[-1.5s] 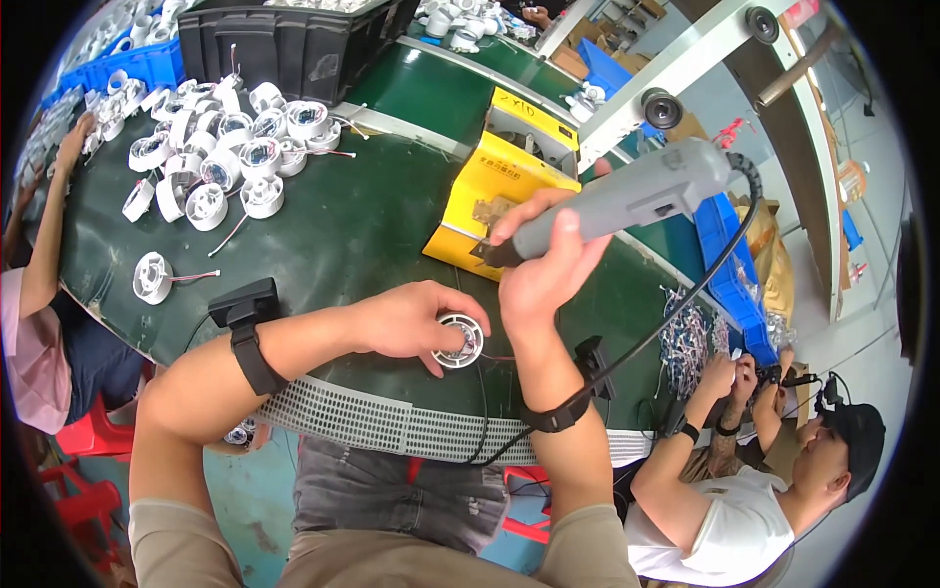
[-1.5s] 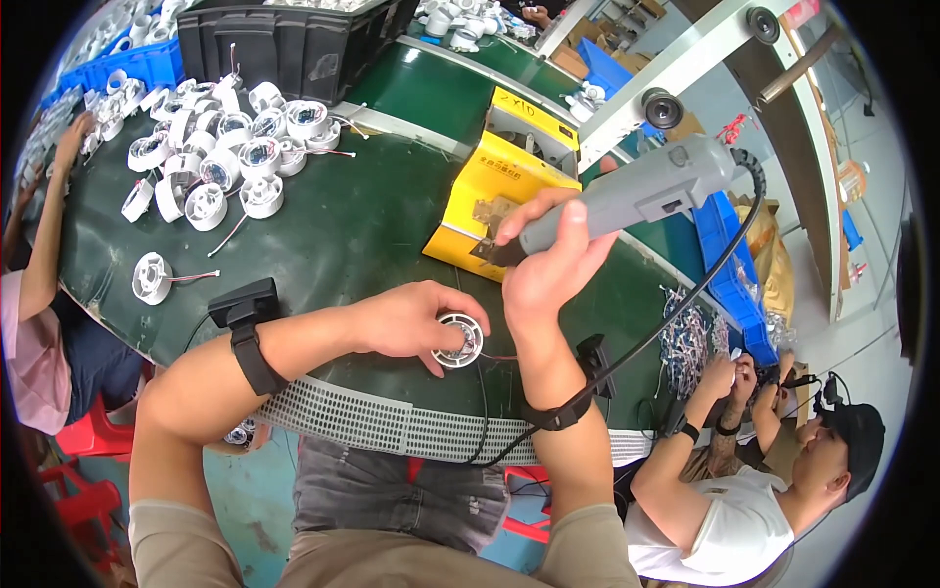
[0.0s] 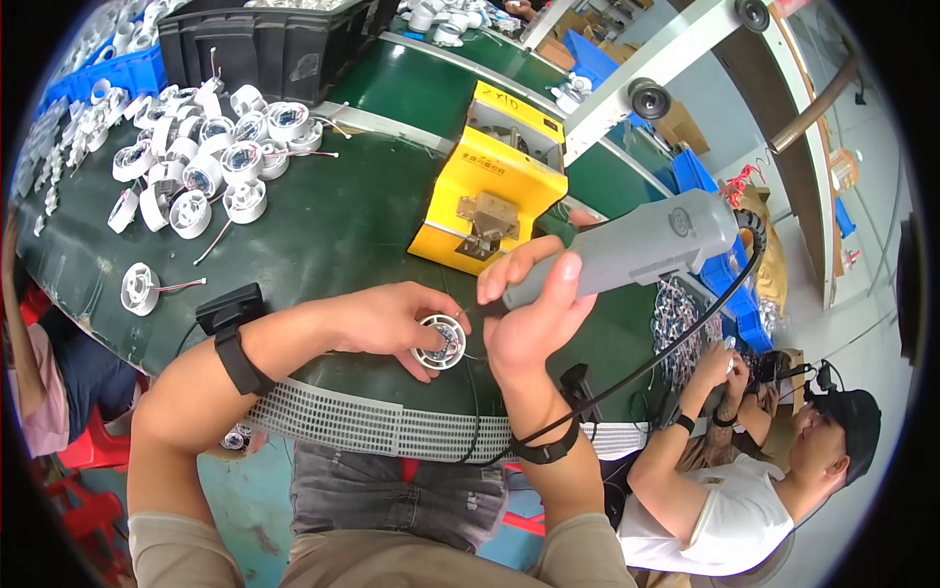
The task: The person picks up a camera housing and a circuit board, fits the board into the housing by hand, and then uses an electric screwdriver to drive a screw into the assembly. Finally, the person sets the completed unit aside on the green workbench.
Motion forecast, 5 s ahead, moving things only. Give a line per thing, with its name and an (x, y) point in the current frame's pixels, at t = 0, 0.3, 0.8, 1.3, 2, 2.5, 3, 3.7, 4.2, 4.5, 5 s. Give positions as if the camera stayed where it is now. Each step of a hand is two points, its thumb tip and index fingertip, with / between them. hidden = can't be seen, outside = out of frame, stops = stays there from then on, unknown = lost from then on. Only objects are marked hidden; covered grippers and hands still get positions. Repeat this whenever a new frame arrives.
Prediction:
gray electric screwdriver: (624, 250) (609, 261) (594, 255) (566, 232) (541, 192) (527, 230) (498, 222) (495, 215) (399, 161) (537, 211) (537, 211)
round white camera housing with wired board: hidden hidden hidden hidden hidden hidden hidden (640, 296) (640, 296) (619, 289) (587, 280)
left hand: (445, 349)/(468, 337) (443, 345)/(462, 334) (445, 344)/(462, 336) (443, 342)/(452, 342) (270, 156)/(263, 116) (386, 208)/(393, 197) (401, 251)/(413, 242) (407, 279)/(410, 268) (343, 262)/(353, 249) (371, 242)/(378, 242) (470, 335)/(478, 319)
right hand: (574, 255)/(573, 209) (542, 275)/(548, 222) (517, 275)/(528, 224) (498, 276)/(499, 218) (498, 230)/(523, 203) (475, 254)/(481, 226) (449, 252)/(454, 226) (422, 259)/(436, 243) (407, 261)/(485, 184) (630, 252)/(661, 262) (585, 304)/(614, 241)

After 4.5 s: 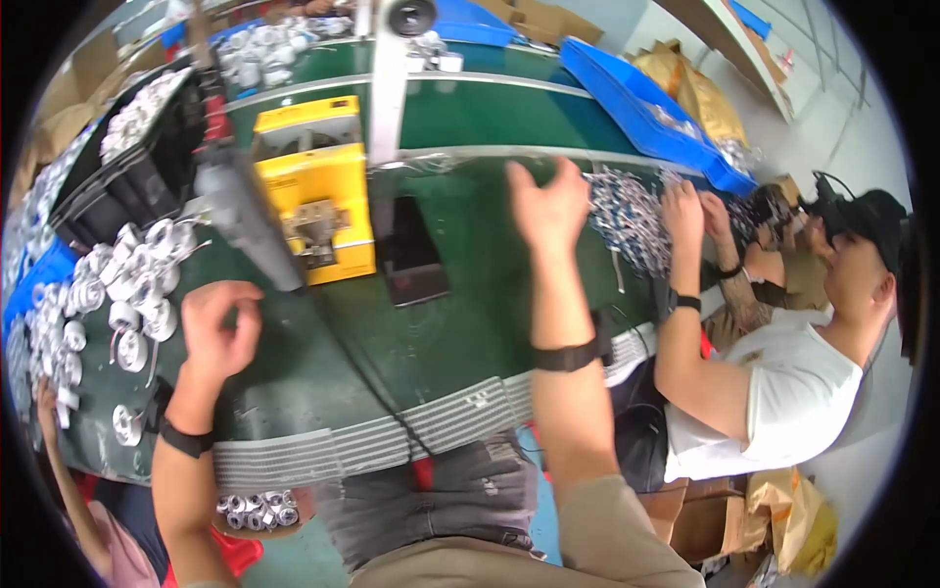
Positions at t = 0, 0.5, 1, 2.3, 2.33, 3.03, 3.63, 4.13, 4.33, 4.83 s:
gray electric screwdriver: (247, 218) (247, 218) (247, 218) (247, 218) (247, 218) (247, 218) (247, 218) (371, 151) (427, 113) (408, 106)
round white camera housing with wired board: (515, 213) (478, 222) (389, 347) (336, 325) (339, 323) (340, 322) (338, 326) (353, 336) stops
left hand: (249, 303)/(253, 300) (366, 339)/(379, 318) (382, 342)/(394, 327) (337, 329)/(342, 289) (338, 330)/(343, 288) (341, 325)/(346, 287) (344, 321)/(349, 295) (353, 331)/(365, 310) stops
right hand: (516, 169)/(561, 160) (474, 250)/(481, 170) (402, 355)/(374, 316) (362, 329)/(358, 305) (363, 327)/(359, 303) (363, 321)/(356, 305) (358, 320)/(353, 304) (295, 235)/(318, 158) (346, 134)/(380, 85) (323, 140)/(348, 105)

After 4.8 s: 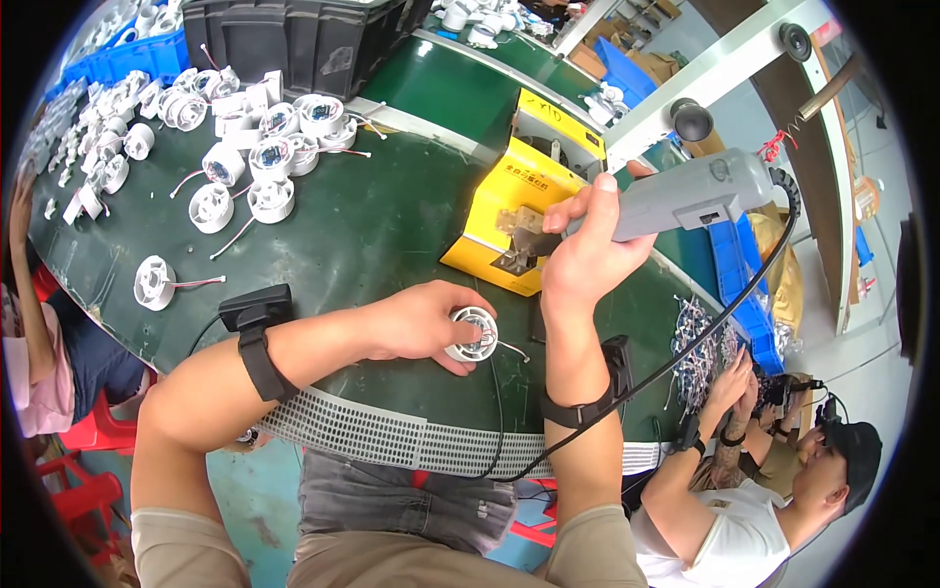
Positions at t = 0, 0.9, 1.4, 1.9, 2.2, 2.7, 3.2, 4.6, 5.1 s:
gray electric screwdriver: (668, 201) (653, 260) (637, 268) (622, 254) (634, 267) (515, 186) (450, 175) (671, 206) (662, 203)
round white camera housing with wired board: (472, 334) (468, 335) (469, 335) (467, 331) (449, 333) hidden hidden hidden hidden
round white camera housing with wired board: hidden hidden hidden hidden hidden (691, 336) (659, 325) (466, 323) (468, 323)
left hand: (482, 334)/(493, 324) (480, 339)/(491, 325) (480, 341)/(490, 327) (478, 336)/(490, 327) (458, 334)/(467, 322) (310, 148)/(305, 99) (385, 247)/(365, 245) (481, 320)/(486, 309) (479, 323)/(487, 309)
right hand: (605, 178)/(628, 161) (582, 243)/(602, 209) (560, 259)/(580, 224) (543, 257)/(562, 222) (558, 268)/(577, 228) (505, 239)/(531, 211) (641, 306)/(671, 309) (615, 182)/(631, 165) (602, 183)/(615, 174)

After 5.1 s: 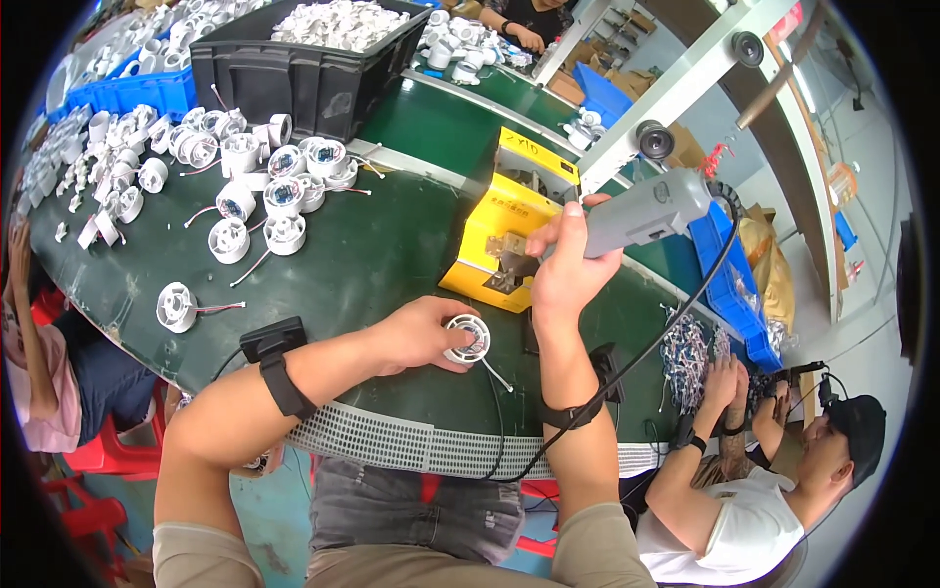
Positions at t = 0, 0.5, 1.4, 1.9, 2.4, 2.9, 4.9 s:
gray electric screwdriver: (632, 218) (616, 276) (600, 261) (591, 251) (545, 226) (511, 213) (553, 243)
round white camera housing with wired board: (466, 338) (465, 338) (464, 337) (464, 336) (408, 225) hidden hidden
right hand: (574, 206)/(586, 197) (553, 266)/(564, 243) (534, 259)/(545, 240) (523, 260)/(534, 239) (510, 249)/(534, 228) (485, 251)/(515, 223) (629, 251)/(628, 255)

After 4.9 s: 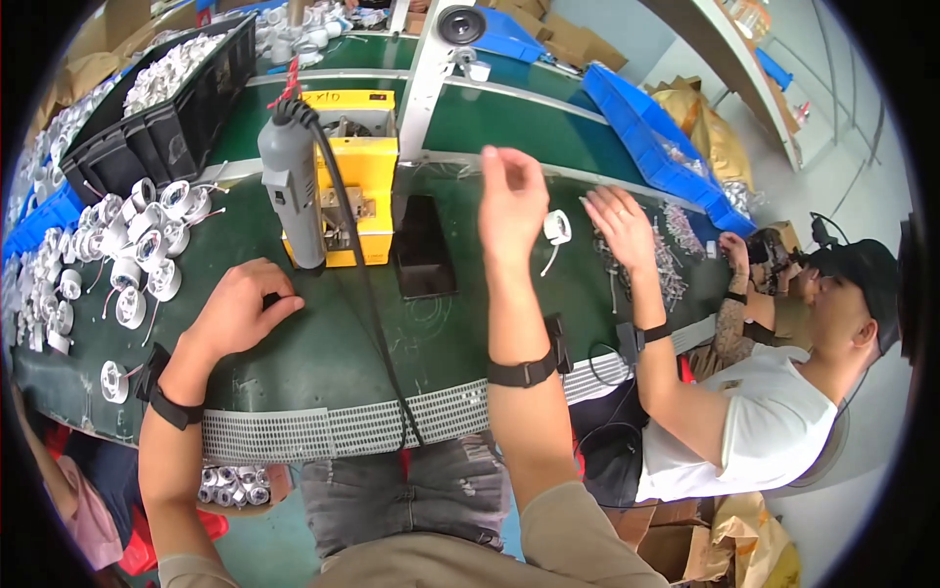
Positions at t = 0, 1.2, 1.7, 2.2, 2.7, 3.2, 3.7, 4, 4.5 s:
gray electric screwdriver: (291, 188) (291, 188) (334, 176) (404, 109) (406, 121) (381, 184) (391, 187) (456, 126) (485, 128)
round white camera housing with wired board: (557, 228) (336, 316) (329, 319) (334, 313) (332, 315) (329, 314) (328, 315) (333, 315) (333, 324)
left hand: (295, 305)/(282, 303) (353, 323)/(367, 278) (347, 318)/(356, 297) (348, 310)/(365, 292) (347, 313)/(365, 293) (347, 314)/(363, 293) (346, 313)/(362, 296) (348, 313)/(366, 294) (348, 325)/(369, 305)
right hand: (490, 152)/(496, 156) (360, 340)/(328, 281) (319, 214)/(358, 150) (376, 122)/(397, 96) (370, 140)/(387, 117) (340, 209)/(358, 172) (340, 210)/(358, 176) (448, 124)/(470, 65) (458, 110)/(481, 69)

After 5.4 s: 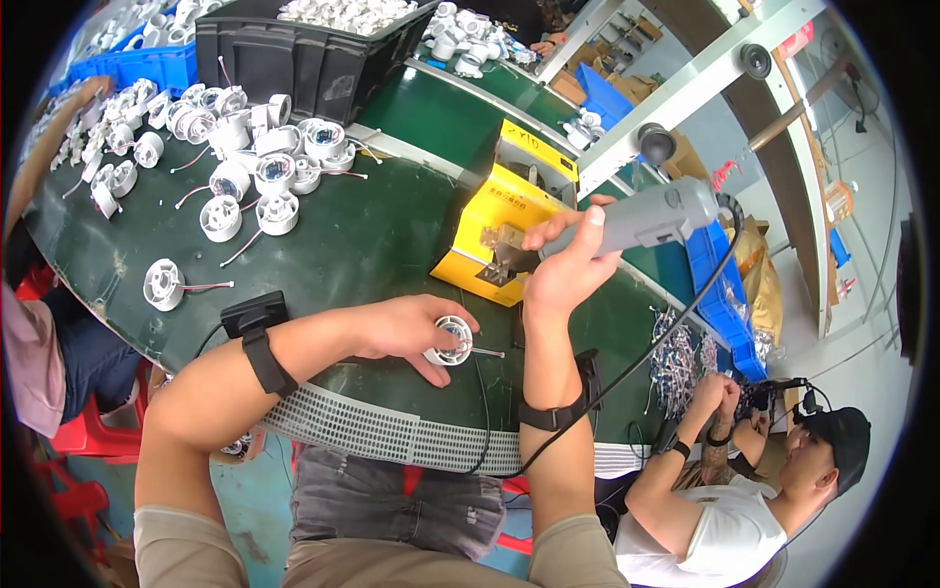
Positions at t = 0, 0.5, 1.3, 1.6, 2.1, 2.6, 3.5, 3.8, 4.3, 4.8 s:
gray electric screwdriver: (632, 225) (607, 275) (594, 268) (592, 263) (579, 248) (506, 214) (561, 243) (572, 244) stops
round white camera housing with wired board: (448, 340) (446, 339) (447, 340) (448, 340) (419, 317) (305, 149) (368, 213) (356, 210) stops
round white camera housing with wired board: hidden hidden (601, 339) (601, 339) (601, 339) (601, 339) (601, 339) (601, 339) (484, 350) (468, 333)
left hand: (459, 345)/(473, 335) (458, 346)/(470, 334) (460, 348)/(468, 335) (460, 347)/(468, 338) (423, 323)/(439, 305) (319, 154)/(310, 108) (385, 223)/(380, 211) (406, 294)/(399, 285) (474, 391)/(510, 323) (467, 375)/(495, 311)
right hand: (596, 209)/(594, 195) (569, 269)/(558, 237) (553, 263)/(544, 237) (545, 263)/(538, 236) (598, 276)/(539, 216) (485, 330)/(488, 320) (611, 180)/(611, 169) (590, 317)/(607, 286) (514, 316)/(494, 314) (522, 315)/(515, 301)

